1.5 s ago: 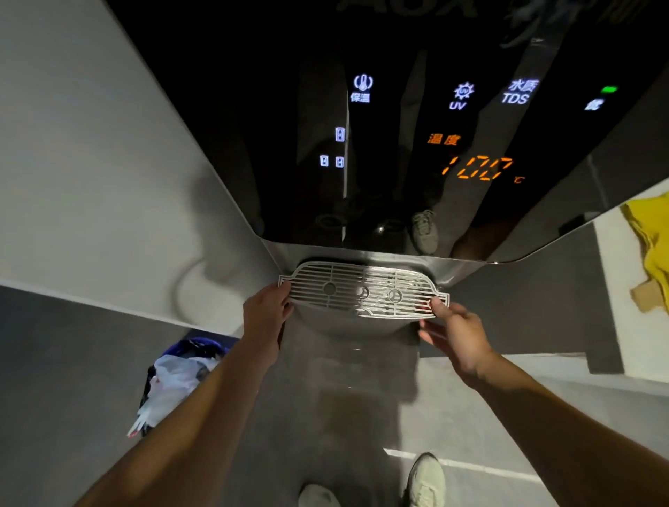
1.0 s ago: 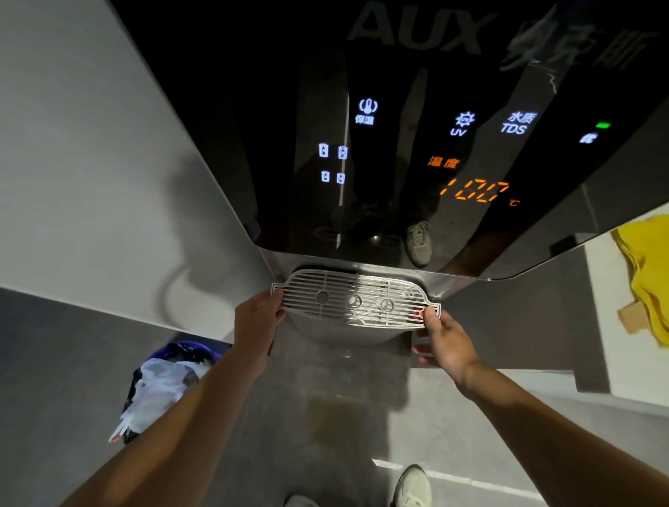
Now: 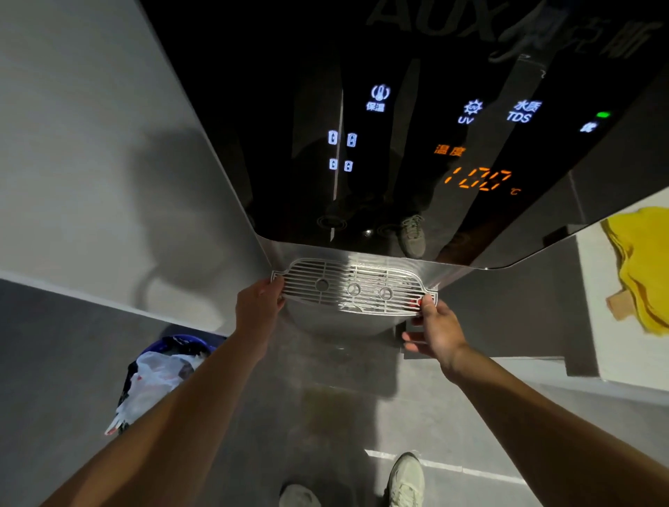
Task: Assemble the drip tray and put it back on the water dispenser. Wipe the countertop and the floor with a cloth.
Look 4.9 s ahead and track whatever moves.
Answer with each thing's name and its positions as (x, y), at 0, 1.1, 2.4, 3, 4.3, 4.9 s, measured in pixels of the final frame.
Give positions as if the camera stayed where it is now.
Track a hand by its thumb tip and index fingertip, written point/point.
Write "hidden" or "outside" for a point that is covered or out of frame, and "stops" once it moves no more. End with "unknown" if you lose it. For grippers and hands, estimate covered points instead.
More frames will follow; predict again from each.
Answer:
silver drip tray grille: (353, 289) (589, 342) hidden hidden hidden hidden
yellow cloth: (642, 267) outside outside outside outside outside
left hand: (281, 280)/(287, 287) (657, 393)/(648, 371) outside outside outside outside
right hand: (426, 296)/(414, 304) outside outside outside outside outside

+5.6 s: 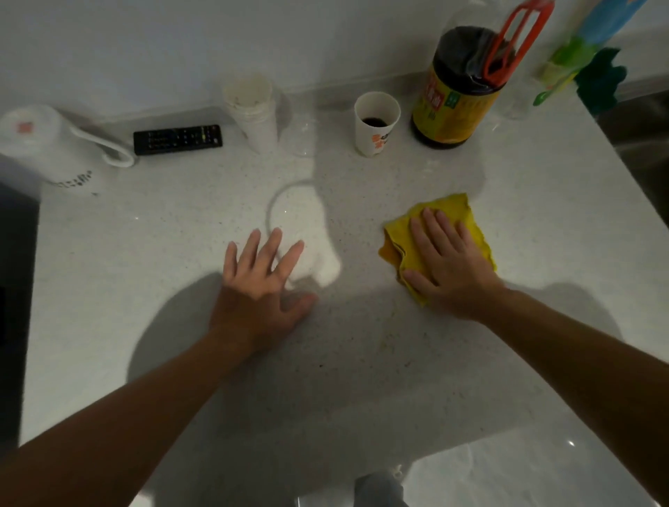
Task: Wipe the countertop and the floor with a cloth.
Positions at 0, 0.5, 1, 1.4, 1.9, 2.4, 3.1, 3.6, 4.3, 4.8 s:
yellow cloth: (437, 247) (417, 362) (411, 224) (410, 310) (389, 347) (389, 207) (367, 402) (351, 270) (353, 393) (307, 282)
left hand: (311, 295)/(295, 242) (305, 287)/(296, 243) (302, 287)/(292, 244) (298, 284)/(294, 246) (263, 298)/(249, 252) (266, 297)/(250, 250) (231, 323)/(231, 293) (217, 341)/(208, 295) (217, 340)/(209, 290) (111, 412)/(108, 369)
right hand: (404, 268)/(416, 220) (370, 358)/(413, 323) (379, 241)/(392, 197) (390, 346)/(383, 290) (336, 337)/(390, 308) (367, 212)/(364, 186) (327, 415)/(346, 366) (309, 271)/(337, 236) (314, 419)/(326, 362) (263, 293)/(287, 251)

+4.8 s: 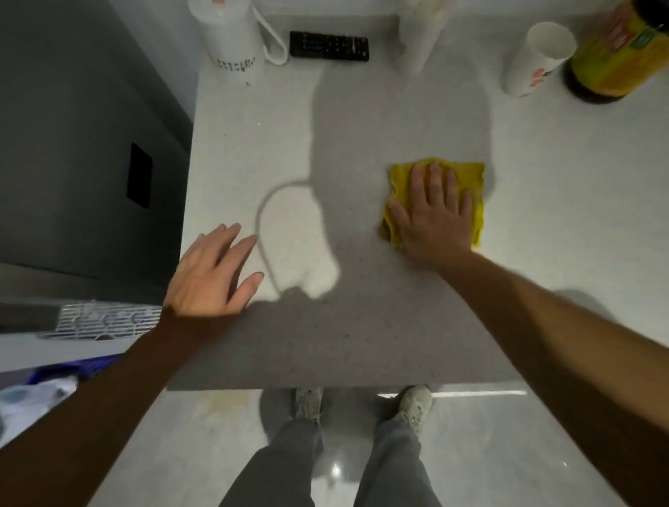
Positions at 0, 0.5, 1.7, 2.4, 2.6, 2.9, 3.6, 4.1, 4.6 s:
yellow cloth: (435, 205) (381, 245) outside (243, 435) (246, 417) (255, 419) (238, 436) (237, 378) (226, 436)
left hand: (257, 275)/(248, 243) (230, 274)/(236, 257) outside (167, 433)/(170, 424) (183, 414)/(180, 396) (185, 414)/(183, 395) (186, 412)/(184, 393) (185, 413)/(184, 393) (184, 419)/(182, 393)
right hand: (393, 206)/(418, 173) (347, 263)/(355, 222) outside (238, 437)/(243, 426) (248, 420)/(249, 412) (245, 424)/(259, 406) (222, 442)/(239, 421) (227, 389)/(235, 363) (208, 447)/(224, 423)

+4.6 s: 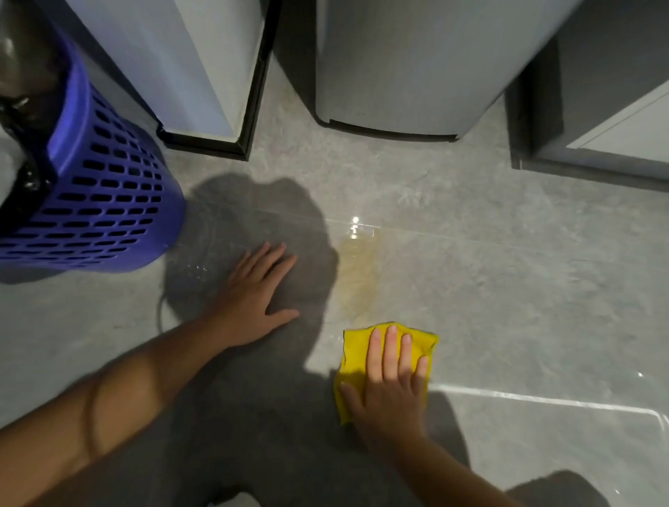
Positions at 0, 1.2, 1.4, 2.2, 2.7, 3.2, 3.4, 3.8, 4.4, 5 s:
yellow cloth: (384, 371) (346, 350) (365, 261) (338, 367) (307, 309) (302, 182) (351, 202) (320, 299) (432, 259) (319, 250)
left hand: (298, 310)/(291, 255) (267, 333)/(250, 251) (267, 334)/(250, 251) (238, 317)/(235, 261) (317, 315)/(295, 295) (318, 210)/(302, 165) (357, 237)/(359, 191) (335, 319)/(330, 278) (438, 288)/(449, 246) (341, 277)/(328, 230)
right hand: (340, 389)/(371, 344) (301, 362)/(340, 327) (323, 250)/(372, 229) (295, 394)/(320, 342) (376, 313)/(405, 272) (409, 346)/(464, 283) (412, 346)/(466, 283) (440, 360)/(494, 293) (458, 379)/(509, 306) (454, 382)/(506, 310)

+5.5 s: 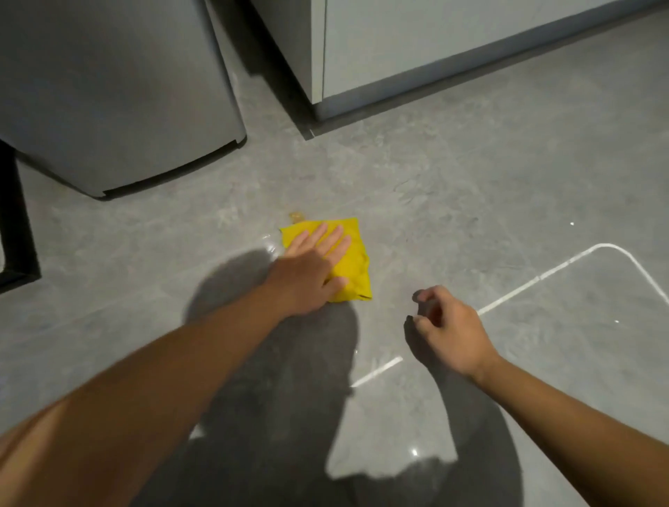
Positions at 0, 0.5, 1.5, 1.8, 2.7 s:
yellow cloth: (328, 259) (294, 382) hidden hidden hidden
left hand: (347, 281)/(346, 241) (289, 367)/(287, 377) unknown
right hand: (419, 319)/(419, 304) (418, 364)/(414, 367) unknown

